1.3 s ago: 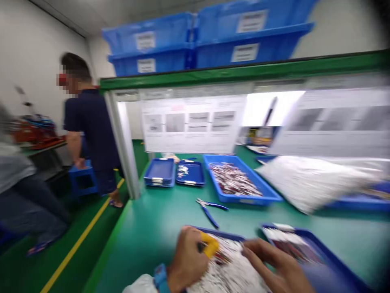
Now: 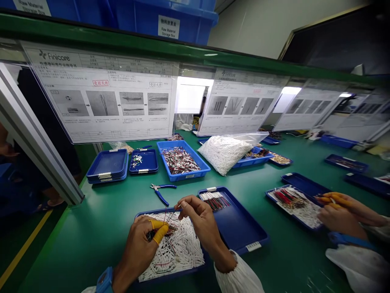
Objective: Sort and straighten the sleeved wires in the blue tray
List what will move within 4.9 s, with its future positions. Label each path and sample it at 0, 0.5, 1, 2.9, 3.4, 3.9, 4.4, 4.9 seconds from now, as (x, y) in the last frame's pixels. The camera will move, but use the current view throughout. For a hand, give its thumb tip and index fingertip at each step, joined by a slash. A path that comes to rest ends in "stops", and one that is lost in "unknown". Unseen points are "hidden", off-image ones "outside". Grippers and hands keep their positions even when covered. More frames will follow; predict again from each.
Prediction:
bundle of dark wires: (151, 234) (151, 234) (150, 233) hidden hidden (145, 231) (149, 233) (142, 226)
thin wire with white sleeve: (168, 216) (169, 217) (167, 218) hidden hidden (162, 209) (163, 214) (156, 207)
right hand: (181, 200)/(179, 207) (180, 202)/(178, 209) (184, 230)/(184, 229) unknown

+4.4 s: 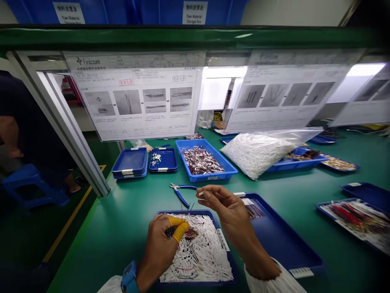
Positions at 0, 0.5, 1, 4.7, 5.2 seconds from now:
bundle of dark wires: (170, 231) (164, 223) (163, 221) hidden (151, 232)
thin wire with white sleeve: (186, 214) (178, 206) (177, 204) hidden hidden
left hand: (186, 222)/(188, 224) (180, 215)/(182, 216) (177, 213)/(178, 215) unknown
right hand: (205, 190)/(202, 190) (185, 183)/(183, 184) (186, 183)/(183, 185) unknown

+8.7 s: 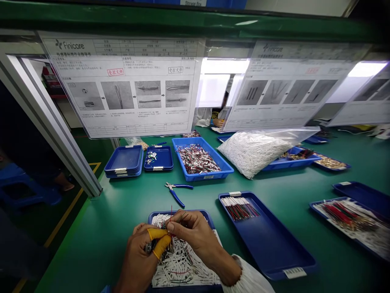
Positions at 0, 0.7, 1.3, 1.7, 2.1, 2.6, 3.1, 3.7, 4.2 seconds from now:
bundle of dark wires: (152, 245) (150, 242) (149, 247) (152, 250) (152, 246) (153, 241) (151, 244) (151, 246) (154, 255)
thin wire with white sleeve: (170, 222) (167, 221) (168, 225) (174, 228) (259, 204) (249, 206) hidden hidden hidden
thin wire with white sleeve: hidden hidden hidden hidden hidden hidden hidden (193, 206) (176, 231)
left hand: (168, 237)/(170, 235) (162, 234)/(164, 231) (160, 235)/(164, 234) (158, 246)/(162, 240) unknown
right hand: (167, 228)/(167, 228) (166, 226)/(164, 228) (172, 222)/(170, 204) (181, 225)/(177, 228) (260, 199)/(256, 201) (256, 204)/(254, 208) (199, 220)/(195, 213) (194, 203)/(194, 209) (178, 221)/(179, 231)

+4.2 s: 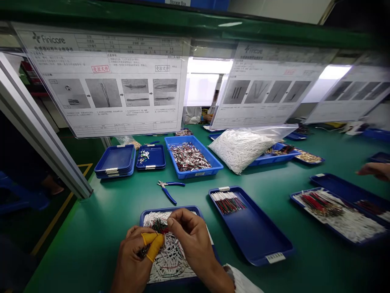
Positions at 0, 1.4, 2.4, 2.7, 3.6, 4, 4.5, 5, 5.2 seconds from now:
left hand: (165, 239)/(165, 240) (164, 240)/(163, 245) (158, 232)/(159, 232) (159, 235)/(160, 234) (157, 233)/(158, 231) (162, 236)/(162, 235) (162, 237)/(163, 236) (164, 238)/(163, 240) (167, 242)/(166, 244)
right hand: (168, 217)/(169, 226) (189, 216)/(189, 217) (171, 235)/(166, 237) (169, 236)/(164, 240) (169, 228)/(163, 232) (178, 212)/(176, 211) (174, 216)/(171, 214) stops

